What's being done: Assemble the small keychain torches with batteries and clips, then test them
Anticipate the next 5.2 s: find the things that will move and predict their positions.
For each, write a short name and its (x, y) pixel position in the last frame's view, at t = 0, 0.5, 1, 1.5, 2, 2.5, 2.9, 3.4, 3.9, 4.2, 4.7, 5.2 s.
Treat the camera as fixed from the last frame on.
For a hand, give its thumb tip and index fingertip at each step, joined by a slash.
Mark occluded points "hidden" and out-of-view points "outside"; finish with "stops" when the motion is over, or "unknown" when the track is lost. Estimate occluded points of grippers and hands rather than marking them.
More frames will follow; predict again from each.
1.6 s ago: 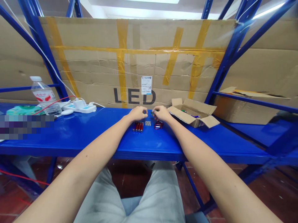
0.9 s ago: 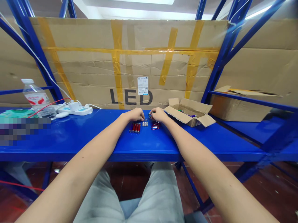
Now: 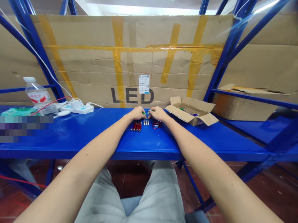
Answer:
green keychain torch: (144, 114) (144, 114) (140, 110) (133, 114) (126, 118) (126, 125) (128, 126) stops
small silver torch end cap: (149, 112) (149, 112) (150, 110) (151, 110) (151, 110) (151, 111) (151, 111) (150, 111) (149, 110) (145, 108) (144, 106) (144, 106)
left hand: (146, 117)/(143, 118) (146, 119)/(143, 119) (145, 115)/(141, 113) (128, 118)/(129, 117) (127, 117)/(127, 116) (129, 123)/(129, 121) (129, 124)/(129, 123) (131, 125)/(130, 123) (133, 119)/(131, 117) (146, 111)/(144, 109) (144, 109)/(143, 107) (143, 107)/(143, 106)
right hand: (150, 112)/(149, 116) (150, 112)/(149, 117) (151, 110)/(149, 114) (152, 110)/(151, 114) (152, 111)/(152, 115) (152, 111)/(152, 115) (152, 112)/(152, 116) (152, 112)/(152, 116) (150, 111)/(149, 114) (146, 109)/(147, 112) (146, 105)/(148, 104) (147, 108)/(147, 106)

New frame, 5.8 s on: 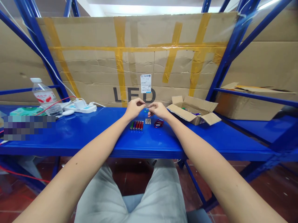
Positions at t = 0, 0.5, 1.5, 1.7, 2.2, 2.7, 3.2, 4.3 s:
green carabiner clip: (147, 111) (162, 117) stops
small silver torch end cap: (144, 104) (134, 114) (132, 118) (133, 119) hidden hidden hidden hidden
left hand: (145, 105)/(145, 105) (133, 115)/(134, 114) (132, 118)/(133, 119) (133, 120)/(133, 120) (134, 117)/(132, 118) (131, 116)/(130, 116) (131, 116)/(129, 116) (131, 115)/(130, 114)
right hand: (149, 109)/(148, 108) (166, 117)/(166, 115) (162, 117)/(163, 114) (162, 117)/(163, 115) (163, 117)/(163, 114) (163, 117)/(162, 115) (162, 117)/(163, 116) (165, 118)/(165, 120)

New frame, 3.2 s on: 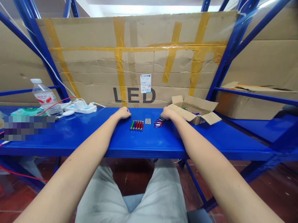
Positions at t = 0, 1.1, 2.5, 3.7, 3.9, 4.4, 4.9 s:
red keychain torch: (142, 125) (142, 125) (142, 125) (157, 108) (157, 108) (156, 109) (153, 111)
left hand: (131, 117)/(129, 117) (131, 115)/(130, 114) (143, 120)/(143, 121) (143, 118)/(151, 118) (144, 120)/(151, 121) (140, 115)/(145, 117) (141, 118)/(141, 118)
right hand: (162, 117)/(163, 116) (165, 118)/(165, 120) (144, 126)/(141, 128) (156, 113)/(156, 109) (155, 112)/(155, 108) (156, 113)/(155, 110) (153, 114)/(153, 113)

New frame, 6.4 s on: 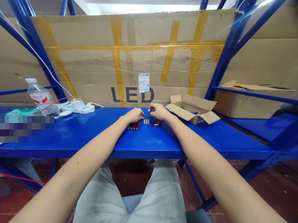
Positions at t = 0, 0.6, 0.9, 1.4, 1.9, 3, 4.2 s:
small silver torch end cap: hidden hidden hidden hidden (136, 111) (144, 106) (144, 108)
left hand: (142, 118)/(144, 118) (142, 112)/(144, 113) (147, 110)/(149, 110) (148, 107)/(150, 108) (138, 111)/(138, 112) (144, 107)/(143, 108) (145, 108)/(145, 109)
right hand: (152, 113)/(149, 112) (153, 113)/(150, 112) (151, 113)/(149, 112) (150, 113)/(148, 112) (150, 113)/(149, 111) (146, 112)/(144, 108) (145, 111)/(148, 109)

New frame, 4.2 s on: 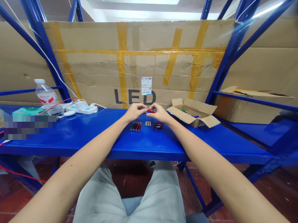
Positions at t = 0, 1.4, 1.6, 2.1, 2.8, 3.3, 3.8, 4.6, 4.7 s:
left hand: (148, 110)/(148, 111) (149, 112)/(146, 114) (148, 112)/(145, 114) (149, 112)/(144, 113) (147, 114)/(146, 115) (148, 114)/(148, 116) (147, 115)/(148, 116) (150, 116)/(152, 108) (150, 119)/(153, 107)
right hand: (147, 114)/(150, 111) (148, 113)/(149, 112) (146, 113)/(148, 112) (147, 113)/(147, 113) (149, 115)/(150, 113) (149, 113)/(151, 117) (149, 113)/(150, 117) (149, 107)/(150, 108) (149, 106)/(150, 108)

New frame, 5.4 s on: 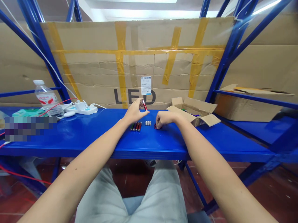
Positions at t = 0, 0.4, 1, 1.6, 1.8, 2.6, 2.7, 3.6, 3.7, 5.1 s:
red keychain torch: (145, 106) (144, 106) (141, 107) (140, 110) (140, 110) (145, 112) (145, 111) (147, 108) stops
red carabiner clip: (156, 127) (155, 123) (160, 108) (154, 108) (151, 108) (150, 107) (150, 106) (153, 108) stops
small silver torch end cap: (143, 101) (142, 101) (142, 104) (142, 106) (142, 107) (148, 108) (149, 108) hidden hidden hidden
left hand: (149, 112)/(145, 99) (148, 112)/(144, 100) (142, 114)/(143, 102) (143, 104)/(142, 107) (144, 103)/(144, 107) (148, 102)/(149, 109) (148, 102)/(149, 109) (145, 110)/(146, 107) (144, 109)/(145, 107) (134, 97)/(142, 103)
right hand: (158, 128)/(158, 128) (154, 123)/(158, 123) (159, 108)/(158, 104) (154, 112)/(151, 106) (151, 111)/(148, 106) (149, 107)/(147, 106) (149, 107)/(147, 107) (153, 108)/(150, 106) (152, 109)/(150, 107) (150, 108)/(149, 110)

